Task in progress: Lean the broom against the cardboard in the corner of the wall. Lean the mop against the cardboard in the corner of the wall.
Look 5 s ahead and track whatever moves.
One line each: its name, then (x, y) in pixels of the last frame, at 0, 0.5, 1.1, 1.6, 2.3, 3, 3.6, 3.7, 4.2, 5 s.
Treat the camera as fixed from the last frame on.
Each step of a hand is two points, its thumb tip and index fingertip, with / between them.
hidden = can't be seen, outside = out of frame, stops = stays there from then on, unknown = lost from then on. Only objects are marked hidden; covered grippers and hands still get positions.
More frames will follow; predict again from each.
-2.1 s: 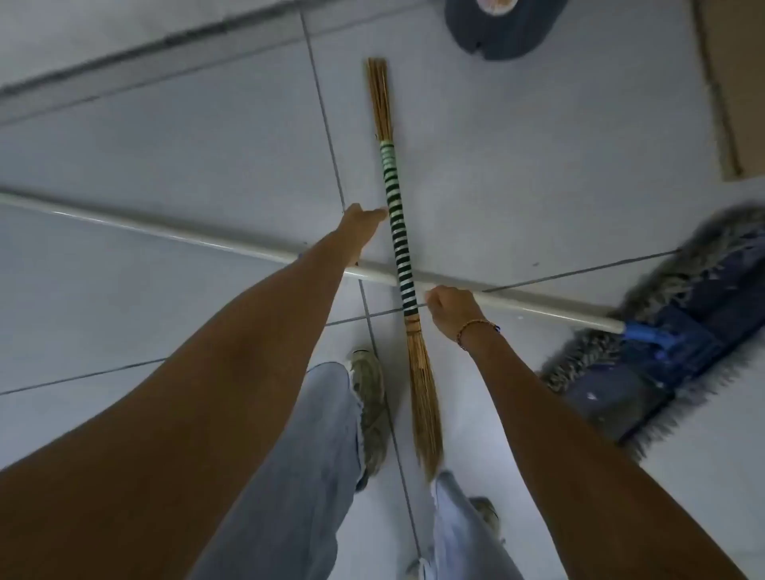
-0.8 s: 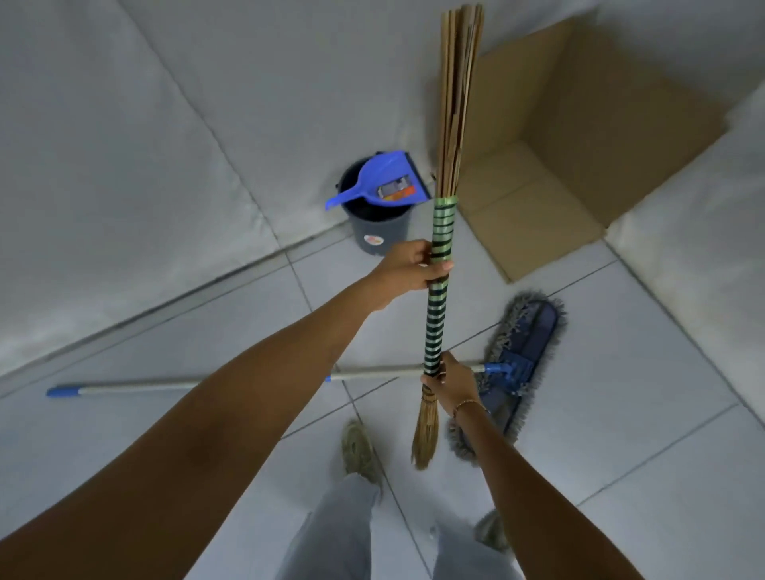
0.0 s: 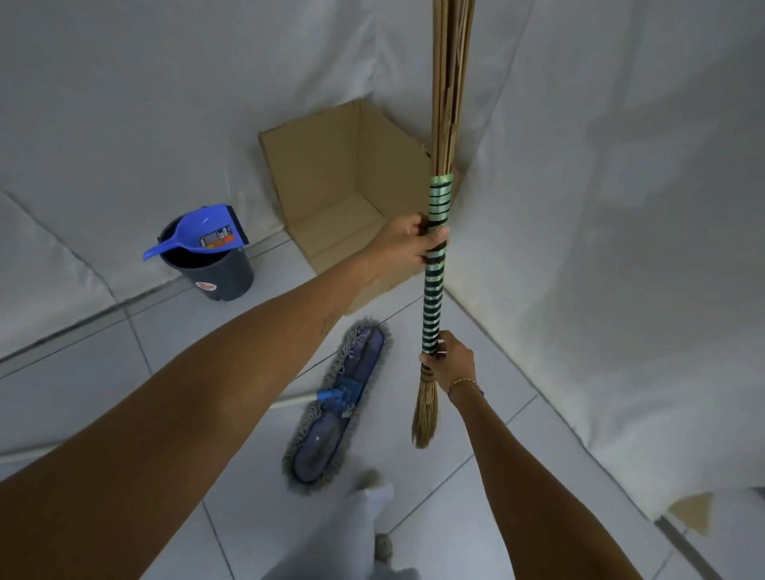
stick broom with green-black wrap: (434, 287) (428, 179) (394, 85) (365, 93) (360, 118) stops
left hand: (442, 234)/(441, 232) (435, 126)/(430, 123) (400, 24)/(393, 29) (370, 53)/(363, 56) (359, 90)/(354, 90) (354, 127)/(346, 138) (379, 230)/(356, 222) (373, 246)/(352, 242) (307, 405)/(282, 403) outside
right hand: (421, 356)/(431, 343) (424, 240)/(429, 231) (391, 138)/(394, 136) (363, 131)/(365, 131) (362, 142)/(363, 147) (381, 143)/(378, 137) (411, 217)/(403, 199) (412, 228)/(401, 209) (360, 358)/(354, 345) (95, 481)/(104, 484)

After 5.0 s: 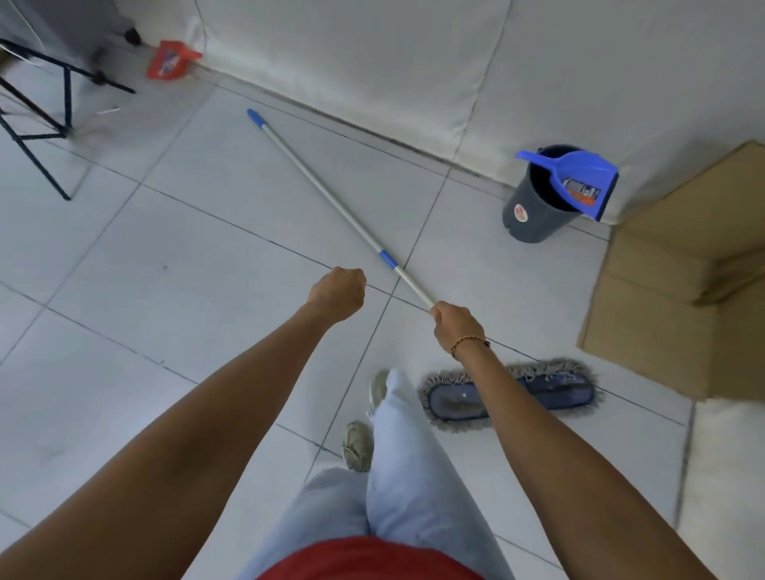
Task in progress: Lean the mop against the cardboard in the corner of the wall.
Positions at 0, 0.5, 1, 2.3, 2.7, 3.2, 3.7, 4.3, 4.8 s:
blue flat mop with white handle: (397, 270) (397, 270) (397, 270) (426, 199) (494, 118) (593, 106) outside outside outside
left hand: (348, 285)/(354, 291) (346, 182)/(349, 191) (344, 161)/(344, 167) (407, 114)/(405, 110) outside outside outside outside outside
right hand: (439, 313)/(433, 315) (427, 218)/(420, 220) (409, 197)/(406, 202) (431, 226)/(433, 220) (479, 154)/(492, 149) (564, 138)/(582, 130) (736, 162)/(736, 166) outside outside

